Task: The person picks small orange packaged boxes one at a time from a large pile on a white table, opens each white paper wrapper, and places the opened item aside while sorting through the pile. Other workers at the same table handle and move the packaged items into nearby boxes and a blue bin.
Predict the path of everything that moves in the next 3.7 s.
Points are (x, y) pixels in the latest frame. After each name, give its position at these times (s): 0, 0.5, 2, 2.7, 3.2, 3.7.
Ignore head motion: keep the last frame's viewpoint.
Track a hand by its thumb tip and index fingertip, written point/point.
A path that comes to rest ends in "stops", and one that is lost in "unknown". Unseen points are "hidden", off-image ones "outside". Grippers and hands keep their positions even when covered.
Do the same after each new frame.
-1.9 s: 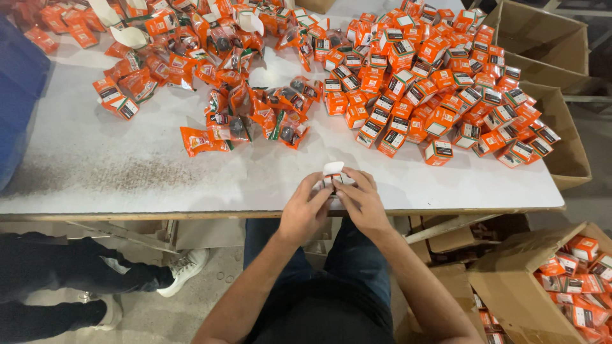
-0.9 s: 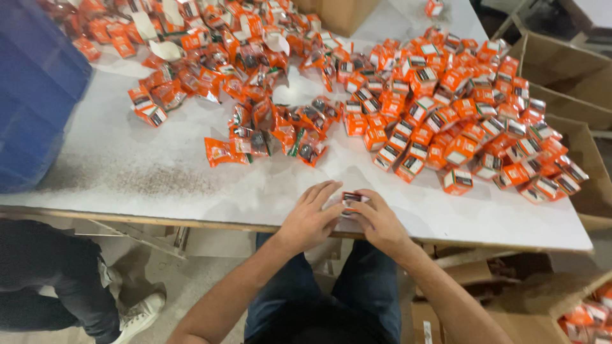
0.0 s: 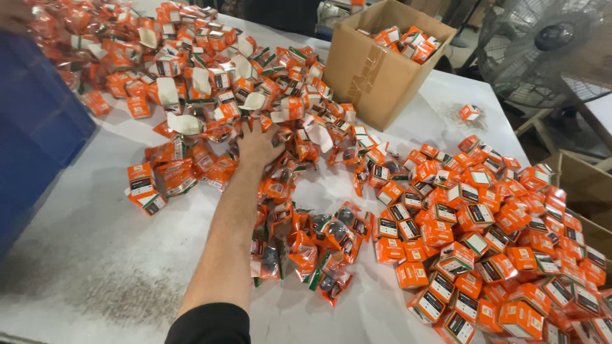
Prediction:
bunch of orange packets and open cartons: (268, 153) (241, 212) (231, 228) stops
left hand: (289, 146)/(280, 124) (259, 198)/(256, 175) (300, 222)/(316, 195) outside outside (388, 207)/(394, 188)
right hand: (393, 337)/(399, 326) outside/(368, 334) (321, 340)/(314, 326) outside/(366, 334) (372, 343)/(369, 321) outside

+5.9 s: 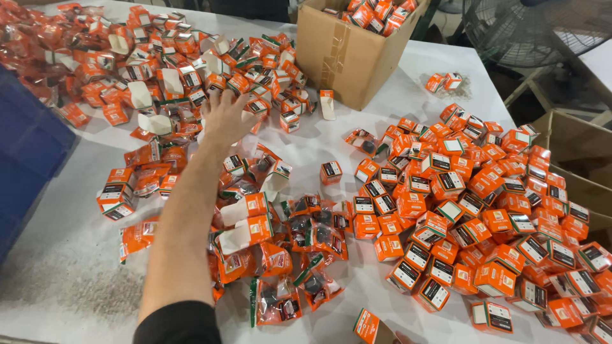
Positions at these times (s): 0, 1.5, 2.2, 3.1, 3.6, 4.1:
small orange carton with white flap: hidden (348, 330) (338, 336) (335, 328) stops
orange plastic packet with dark part: hidden (276, 302) hidden (333, 326) stops
left hand: (262, 125)/(250, 102) (289, 315)/(289, 297) outside/(331, 334) outside/(338, 317) outside/(331, 318) (337, 343)/(327, 324)

